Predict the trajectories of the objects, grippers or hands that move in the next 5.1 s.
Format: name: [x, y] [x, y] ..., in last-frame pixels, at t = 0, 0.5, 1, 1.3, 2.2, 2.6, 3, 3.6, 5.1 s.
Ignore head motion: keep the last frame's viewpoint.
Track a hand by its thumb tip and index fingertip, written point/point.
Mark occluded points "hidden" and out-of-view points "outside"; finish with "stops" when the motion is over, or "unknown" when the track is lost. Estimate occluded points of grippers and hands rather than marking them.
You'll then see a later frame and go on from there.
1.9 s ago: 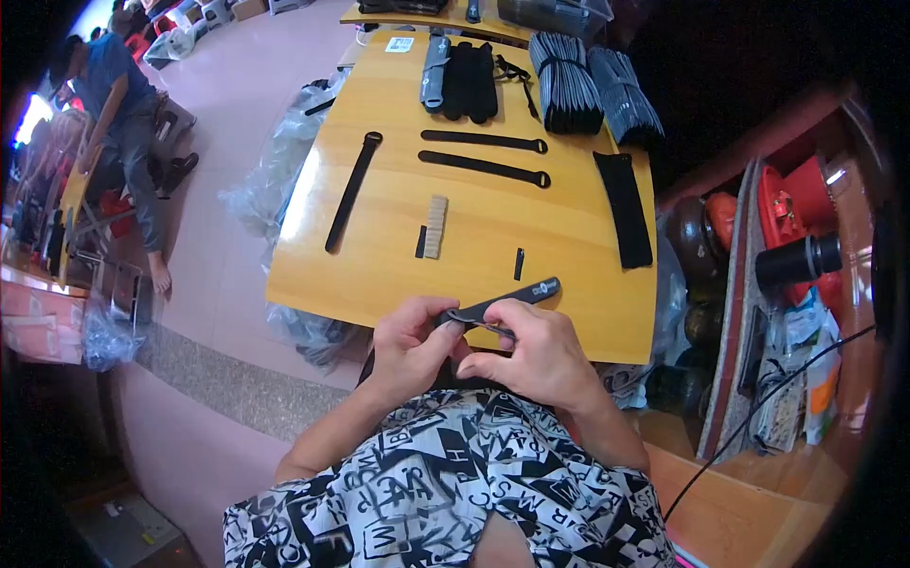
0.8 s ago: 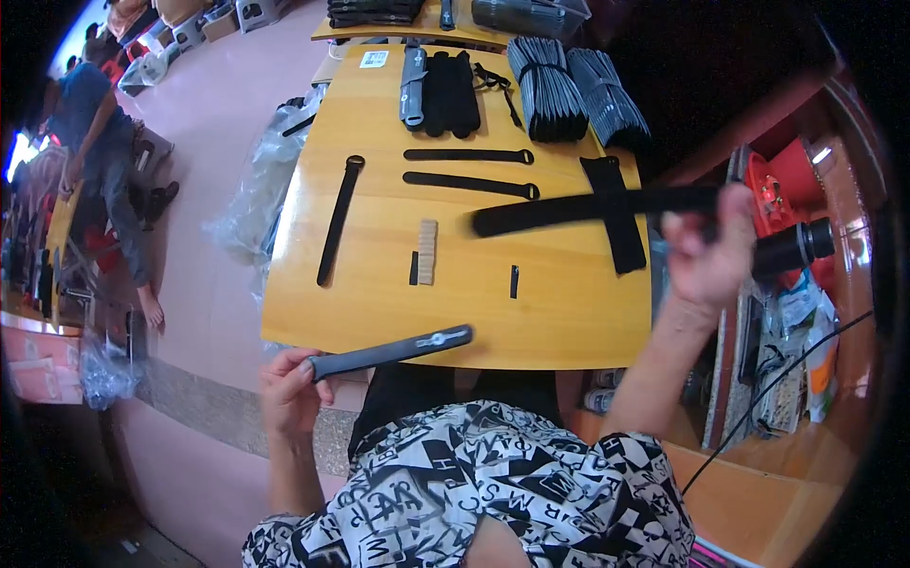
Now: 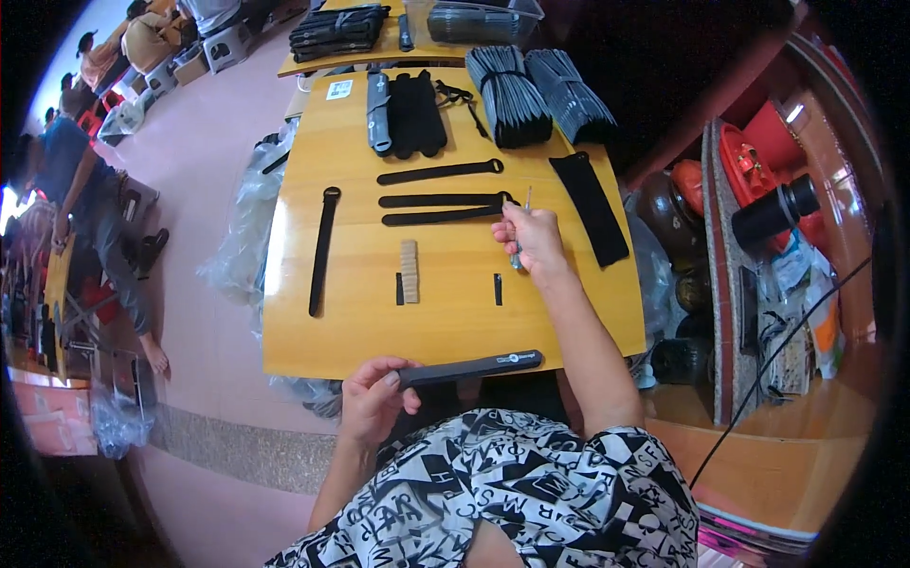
gray strap stack with white logo: [466, 369] [489, 346] [461, 320] [480, 324] [495, 344] [501, 353] [504, 346] [502, 329] [529, 334]
small thin screwdriver: [522, 233] [533, 239] hidden hidden hidden hidden hidden hidden [522, 376]
left hand: [394, 380]/[402, 362] [419, 356]/[423, 335] [412, 333]/[409, 316] [420, 340]/[418, 324] [438, 362]/[431, 332] [446, 371]/[440, 342] [453, 373]/[444, 347] [473, 376]/[466, 357] [501, 381]/[492, 371]
right hand: [510, 204]/[508, 218] [520, 242]/[527, 248] [476, 319]/[476, 290] [455, 238]/[457, 224] [500, 380]/[475, 348] [497, 385]/[468, 357] [493, 389]/[466, 356] [506, 398]/[482, 362] [528, 381]/[499, 365]

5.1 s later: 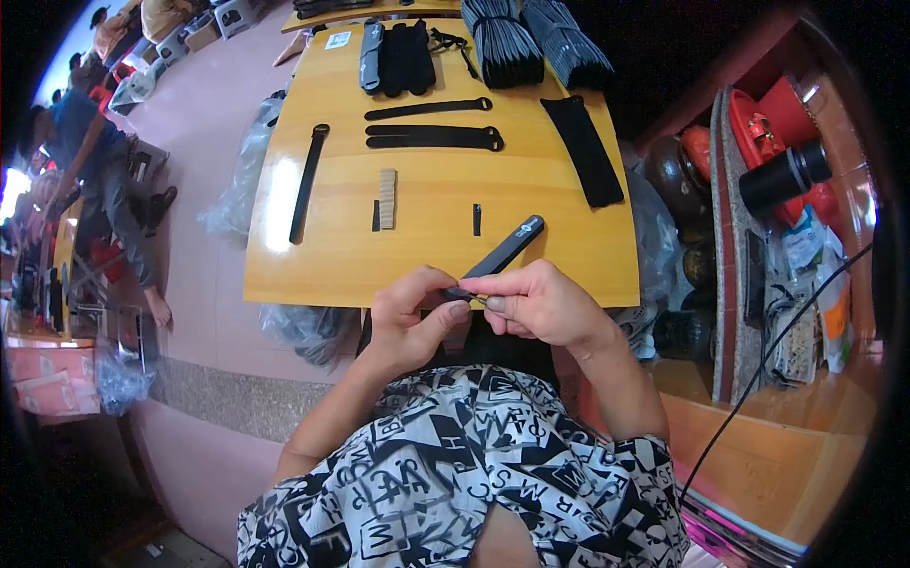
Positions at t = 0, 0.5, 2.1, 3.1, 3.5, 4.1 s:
left hand: [465, 307]/[457, 294] [457, 304]/[448, 283] [428, 288]/[431, 268] stops

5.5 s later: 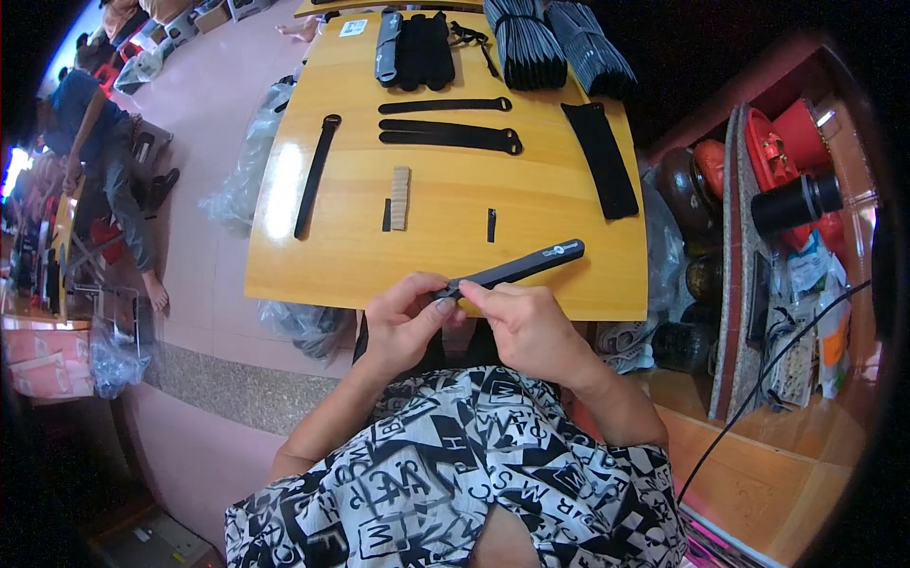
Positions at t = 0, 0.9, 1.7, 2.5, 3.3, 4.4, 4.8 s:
gray strap stack with white logo: [510, 270] [503, 282] [510, 289] [528, 276] [522, 273] [502, 250] [513, 262]
left hand: [448, 305]/[449, 290] [445, 305]/[444, 285] [465, 318]/[465, 302] [488, 329]/[488, 316] [486, 333]/[487, 317] [472, 317]/[473, 305] [473, 315]/[475, 297]
right hand: [492, 314]/[465, 287] [499, 324]/[469, 290] [493, 344]/[479, 305] [520, 356]/[509, 315] [523, 361]/[505, 318] [506, 345]/[488, 305] [513, 347]/[492, 308]

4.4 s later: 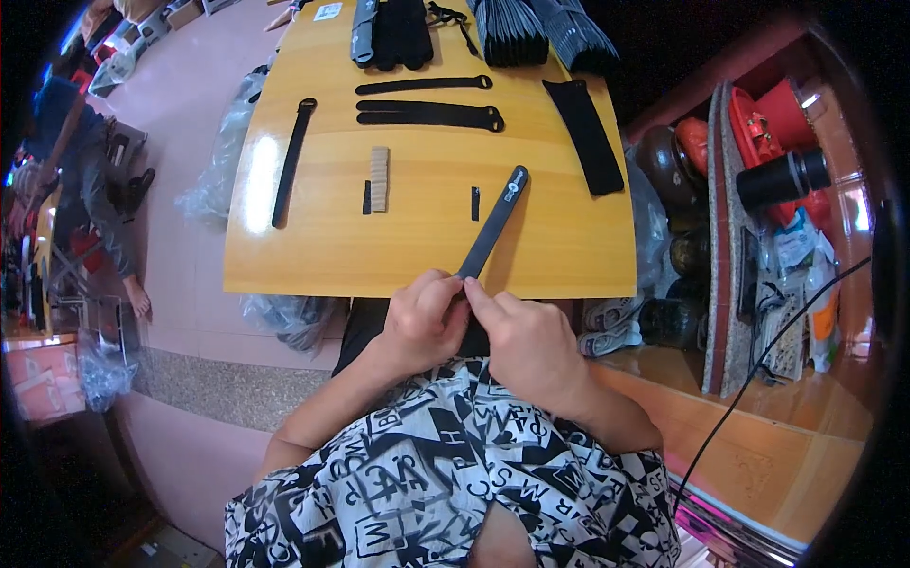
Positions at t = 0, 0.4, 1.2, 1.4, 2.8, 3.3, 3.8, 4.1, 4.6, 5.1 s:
gray strap stack with white logo: [492, 227] [504, 240] [484, 226] [486, 231] [467, 243] [471, 244] [431, 280] [388, 286] [180, 180] [249, 171]
black hook-and-loop strap: hidden hidden hidden hidden hidden hidden hidden hidden [667, 197] [598, 228]
small thin screwdriver: hidden hidden hidden hidden [446, 296] [434, 286] [580, 259] [652, 246] [733, 230] [679, 237]
left hand: [463, 298]/[464, 285] [464, 297]/[466, 277] [470, 261]/[482, 267] [470, 261]/[482, 277] [428, 301]/[430, 271] [405, 293]/[412, 263] [409, 296]/[413, 267] [379, 295]/[389, 268] [170, 272]/[166, 256] [232, 231]/[228, 228]
right hand: [500, 326]/[479, 286] [507, 328]/[484, 288] [494, 334]/[473, 298] [497, 337]/[475, 304] [447, 295]/[424, 283] [442, 289]/[415, 280] [415, 323]/[450, 281] [398, 320]/[417, 299] [763, 211]/[740, 212] [684, 224]/[683, 215]

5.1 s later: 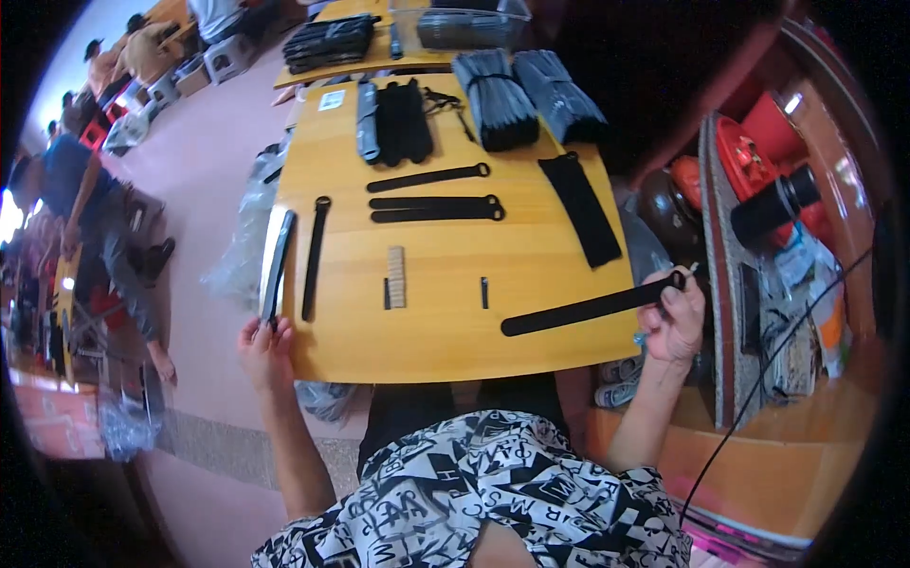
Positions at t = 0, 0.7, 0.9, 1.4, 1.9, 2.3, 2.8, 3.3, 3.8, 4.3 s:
gray strap stack with white logo: [276, 267] [288, 231] [281, 266] stops
black hook-and-loop strap: [593, 308] [566, 327] [522, 319] [505, 306] stops
black hook-and-loop strap: [313, 257] [313, 257] [326, 215] [330, 222] [342, 290] [329, 299] [383, 337] [430, 342] [617, 196] [602, 187]
small thin screwdriver: [667, 304] [606, 296] [563, 260] [539, 291] [511, 325] [486, 354] [491, 359] [497, 365] hidden hidden
left hand: [264, 322]/[260, 318] [312, 243]/[305, 235] [331, 219]/[320, 219] [339, 221]/[327, 223] [326, 232]/[320, 239] [325, 242]/[315, 237] [354, 291]/[349, 281] [371, 308]/[364, 290] [411, 333]/[411, 318] [414, 335]/[415, 323]
right hand: [670, 292]/[670, 283] [596, 287]/[598, 279] [544, 271]/[552, 273] [524, 259]/[538, 255] [514, 305]/[527, 309] [476, 357]/[486, 354] [455, 377]/[456, 360] [482, 379]/[471, 381] [634, 233]/[631, 242] [624, 210]/[623, 216]

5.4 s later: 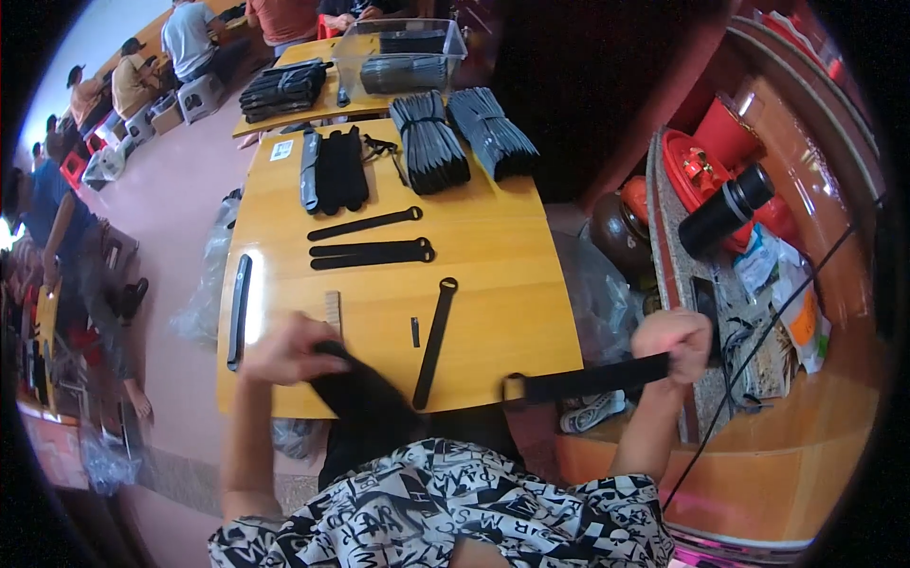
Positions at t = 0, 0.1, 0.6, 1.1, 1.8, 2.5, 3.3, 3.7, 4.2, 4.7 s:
black hook-and-loop strap: [590, 381] [713, 287] [526, 233] stops
fanned sheet of overlapping straps: [365, 399] [307, 410] [396, 366] [408, 404] [420, 378] [429, 386] [429, 394] [427, 398] [421, 403] [516, 233]
small thin screwdriver: hidden hidden hidden [492, 367] [506, 362] [515, 373] [515, 386] [514, 391] [511, 386] [555, 281]
left hand: [346, 376]/[346, 364] [290, 378]/[289, 368] [331, 372]/[334, 353] [340, 416]/[340, 402] [330, 401]/[337, 392] [345, 406]/[354, 400] [345, 401]/[351, 399] [346, 404]/[351, 397] [336, 391]/[344, 383] [338, 380]/[344, 373]
right hand: [666, 347]/[656, 350] [676, 310]/[666, 319] [536, 255]/[552, 253] [491, 359]/[448, 367] [470, 374]/[464, 358] [479, 382]/[473, 366] [478, 392]/[473, 376] [478, 397]/[472, 381] [476, 401]/[465, 380] [548, 247]/[551, 240]

